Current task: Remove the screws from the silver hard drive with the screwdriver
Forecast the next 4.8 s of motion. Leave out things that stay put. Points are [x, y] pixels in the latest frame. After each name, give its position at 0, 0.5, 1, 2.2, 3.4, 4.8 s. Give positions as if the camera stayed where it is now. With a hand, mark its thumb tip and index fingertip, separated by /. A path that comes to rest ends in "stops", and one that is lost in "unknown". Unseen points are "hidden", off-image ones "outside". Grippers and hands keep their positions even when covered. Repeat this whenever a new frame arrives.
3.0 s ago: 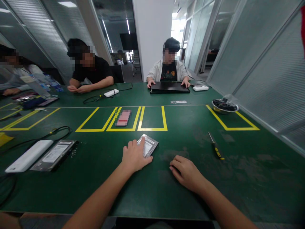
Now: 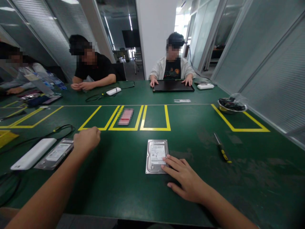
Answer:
left hand: [101, 132]/[99, 134] [145, 134]/[146, 139] [149, 140]/[149, 140] [150, 140]/[150, 140] [151, 142]/[153, 142] [151, 142]/[151, 142]
right hand: [172, 184]/[161, 168] [171, 183]/[161, 168] [165, 176]/[161, 165] [160, 180]/[154, 159] [161, 181]/[155, 160] [163, 177]/[158, 157]

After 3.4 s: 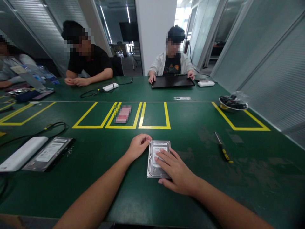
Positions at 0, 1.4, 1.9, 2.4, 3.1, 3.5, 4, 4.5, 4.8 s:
black and yellow screwdriver: [223, 148] [223, 148] [223, 148] [223, 148] [221, 143] [212, 142] [205, 147] [174, 136] [164, 130]
right hand: [161, 183]/[155, 161] [163, 178]/[158, 157] [198, 149]/[202, 138] [221, 148]/[224, 148] [221, 145]/[222, 142] [216, 140]/[220, 136] [216, 139]/[213, 135] [173, 134]/[174, 124] [163, 121]/[163, 114]

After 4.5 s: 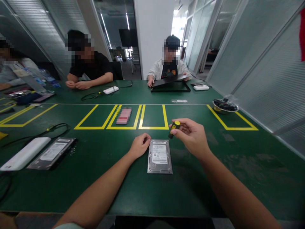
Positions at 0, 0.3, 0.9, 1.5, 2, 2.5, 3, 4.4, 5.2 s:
black and yellow screwdriver: [172, 132] [163, 125] [155, 127] [154, 127] [153, 127] [151, 128] stops
left hand: [149, 140]/[150, 141] [149, 140]/[150, 141] [149, 140]/[150, 140] [149, 140]/[150, 140] [149, 140]/[150, 140] [149, 140]/[149, 141] [155, 145]/[150, 141] [153, 146]/[149, 141] [152, 144]/[148, 141]
right hand: [171, 130]/[171, 123] [163, 119]/[162, 114] [155, 125]/[153, 120] [154, 125]/[153, 121] [153, 124]/[153, 121] [152, 127]/[150, 121] [152, 126]/[150, 122] [152, 127]/[148, 124] [151, 127]/[148, 124]

